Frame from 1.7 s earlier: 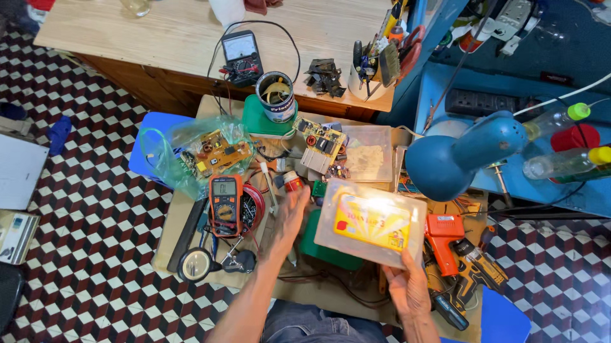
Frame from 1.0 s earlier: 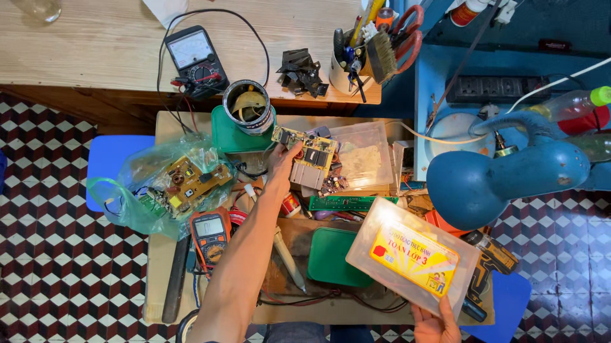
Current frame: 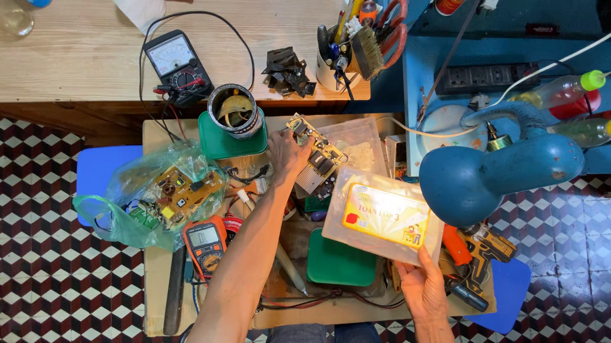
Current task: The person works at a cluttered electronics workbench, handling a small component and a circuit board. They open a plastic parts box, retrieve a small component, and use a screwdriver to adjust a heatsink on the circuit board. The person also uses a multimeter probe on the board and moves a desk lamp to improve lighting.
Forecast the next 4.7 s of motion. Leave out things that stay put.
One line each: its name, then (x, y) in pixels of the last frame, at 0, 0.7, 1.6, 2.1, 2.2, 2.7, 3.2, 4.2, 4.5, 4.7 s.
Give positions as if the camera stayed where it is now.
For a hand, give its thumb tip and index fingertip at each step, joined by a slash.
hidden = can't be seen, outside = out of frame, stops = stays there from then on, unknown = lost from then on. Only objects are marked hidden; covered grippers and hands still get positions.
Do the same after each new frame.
clear plastic box with yellow label: (383, 216) (407, 245) (405, 251) (389, 220) (372, 205) (340, 142) stops
yellow circuit board with silver heatsink: (318, 152) (315, 154) (323, 171) (271, 208) (263, 214) (275, 214) (301, 219) (313, 229) (353, 233) (343, 242)
green circuit board with dark heatsink: hidden hidden (267, 176) (267, 176) (267, 176) (267, 176) (267, 176) (285, 234) (275, 239) (275, 239)
left hand: (313, 142)/(292, 136) (311, 150)/(289, 147) (326, 161)/(315, 162) (260, 196)/(265, 202) (250, 205)/(255, 205) (266, 201)/(258, 197) (304, 212)/(290, 209) (249, 208)/(280, 208) (261, 215)/(265, 210) (296, 236)/(312, 242)
right hand: (423, 250)/(421, 236) (440, 280)/(438, 265) (438, 289)/(434, 273) (422, 252)/(420, 238) (407, 233)/(405, 218) (356, 168)/(362, 162) (337, 232)/(330, 230) (362, 260)/(350, 248) (385, 261)/(371, 248) (371, 267)/(364, 253)

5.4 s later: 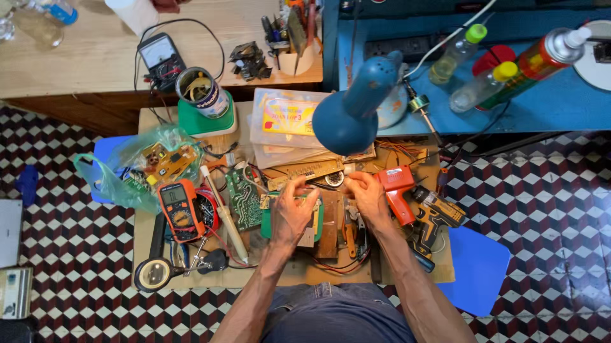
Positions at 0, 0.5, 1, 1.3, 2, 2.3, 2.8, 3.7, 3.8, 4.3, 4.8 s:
yellow circuit board with silver heatsink: (298, 218) (281, 214) stops
blue desk lamp: (357, 108) (354, 112) (350, 93) (343, 100) (314, 105) stops
metal tweezers: hidden hidden hidden hidden hidden hidden (361, 204) (361, 204) (361, 204) (353, 203) (311, 206)
left hand: (317, 192)/(302, 177) (385, 125)/(370, 60) (369, 111)/(367, 21) (366, 123)/(340, 33) (277, 243)/(279, 243) (305, 241)/(309, 243) (313, 259)/(312, 250) (277, 252)/(272, 245) (280, 251)/(277, 246) (264, 230)/(271, 227) (272, 203)/(279, 201)
right hand: (348, 180)/(346, 176) (375, 145)/(376, 135) (366, 145)/(368, 135) (346, 134)/(345, 127) (330, 201)/(327, 195) (332, 220)/(326, 219) (320, 251)/(316, 254) (378, 221)/(377, 215) (374, 219)/(375, 212) (363, 207)/(368, 204) (329, 215)/(326, 207)

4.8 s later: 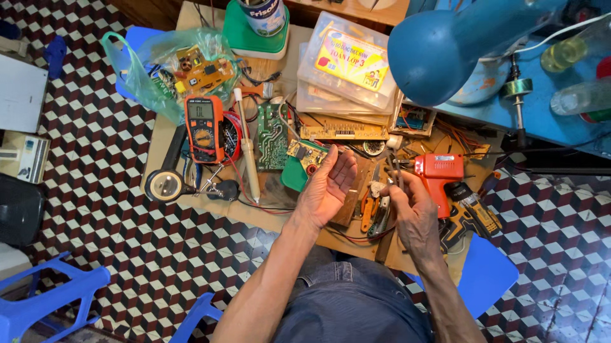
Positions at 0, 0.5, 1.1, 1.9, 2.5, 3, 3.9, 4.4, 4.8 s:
yellow circuit board with silver heatsink: (310, 158) (310, 158) (310, 158) (310, 158) (310, 158) (310, 158) (310, 158) (310, 158) (337, 170)
metal tweezers: (396, 172) (373, 133) (383, 119) (381, 151) (369, 168) (370, 171) (366, 166) (364, 164) (346, 160)
left hand: (331, 152)/(339, 152) (343, 122)/(354, 127) (359, 114)/(365, 118) (303, 180)/(313, 186) (321, 201)/(317, 202) (325, 194)/(323, 197) (326, 192)/(328, 197) (327, 191)/(328, 197) (329, 195)/(319, 192)
right hand: (395, 187)/(391, 177) (383, 159)/(373, 162) (390, 149)/(382, 151) (396, 170)/(389, 173) (388, 182)/(383, 184) (388, 185)/(384, 186) (388, 181)/(384, 182) (386, 181)/(382, 182) (364, 166)/(364, 173)

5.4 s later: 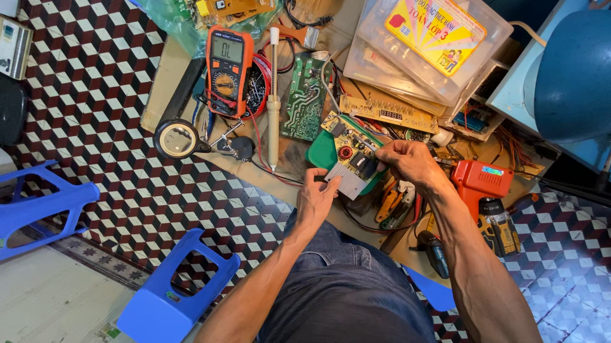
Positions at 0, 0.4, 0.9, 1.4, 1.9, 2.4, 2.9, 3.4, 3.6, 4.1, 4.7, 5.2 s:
metal tweezers: (368, 146) (367, 143) (367, 143) (370, 142) (372, 144) (371, 146) (372, 147) (383, 141) (412, 134) (445, 125) (456, 122) (452, 123)
left hand: (339, 178)/(324, 172) (340, 161)/(333, 156) (353, 144)/(346, 139) (354, 144)/(345, 141) (353, 146)/(344, 144) (353, 145)/(344, 148) (354, 146)/(344, 149) (367, 143)/(362, 142) (386, 121)/(397, 116) (435, 101)/(446, 107) (438, 101)/(452, 99) (436, 99)/(451, 98)
right hand: (380, 152)/(379, 159) (381, 150)/(379, 157) (381, 150)/(378, 155) (384, 153)/(384, 159) (384, 154)/(384, 161) (384, 156)/(383, 162) (383, 156)/(382, 162) (395, 155)/(392, 158) (423, 151)/(416, 154) (455, 147)/(447, 147) (465, 147)/(447, 150) (461, 146)/(444, 156)

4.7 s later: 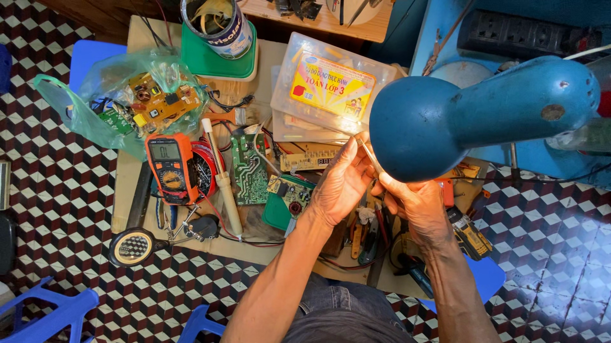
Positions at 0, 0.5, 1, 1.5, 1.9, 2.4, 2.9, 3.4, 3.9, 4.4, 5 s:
yellow circuit board with silver heatsink: (296, 197) (296, 197) (296, 197) (296, 197) (296, 197) (296, 197) (296, 197) (295, 217) (301, 215) (305, 211) (316, 207)
metal tweezers: (370, 155) (369, 156) (368, 157) (366, 158) (338, 187) (322, 193) (319, 193) (315, 193) (314, 192) (313, 191) (331, 207)
left hand: (349, 143)/(363, 136) (348, 141)/(363, 134) (348, 142)/(363, 135) (348, 145)/(362, 141) (315, 185)/(329, 174) (274, 214)/(280, 208) (285, 211)/(286, 207) (292, 198)/(290, 185) (294, 195)/(294, 186) (291, 192)/(293, 187) (290, 185)/(293, 178)
right hand: (384, 175)/(373, 180) (382, 174)/(374, 185) (380, 173)/(373, 181) (381, 176)/(373, 175) (354, 199)/(350, 201) (332, 198)/(332, 202) (330, 196)/(330, 201) (326, 195)/(329, 201) (324, 194)/(324, 198) (321, 196)/(321, 195) (338, 218)/(332, 219)

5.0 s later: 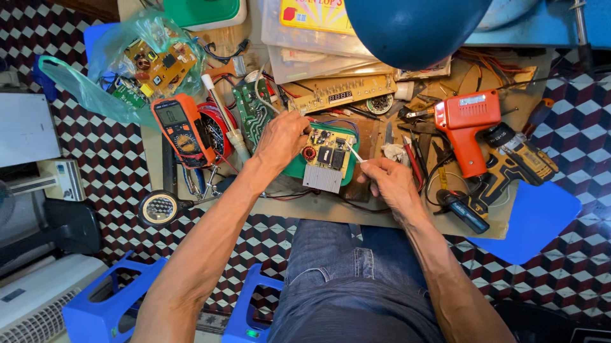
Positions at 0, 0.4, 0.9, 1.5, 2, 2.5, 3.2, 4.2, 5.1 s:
yellow circuit board with silver heatsink: (327, 155) (333, 156) (341, 153) stops
metal tweezers: (356, 155) (366, 158) (374, 171) (366, 170) stops
left hand: (306, 139)/(306, 132) (310, 137)/(311, 126) (316, 135)/(316, 125) (317, 133)/(317, 124) (316, 131)/(316, 123) (318, 132)/(318, 119) (315, 130)/(315, 123) stops
right hand: (365, 166)/(360, 169) (368, 173)/(363, 173) (362, 176)/(357, 179) (352, 176)/(361, 179) stops

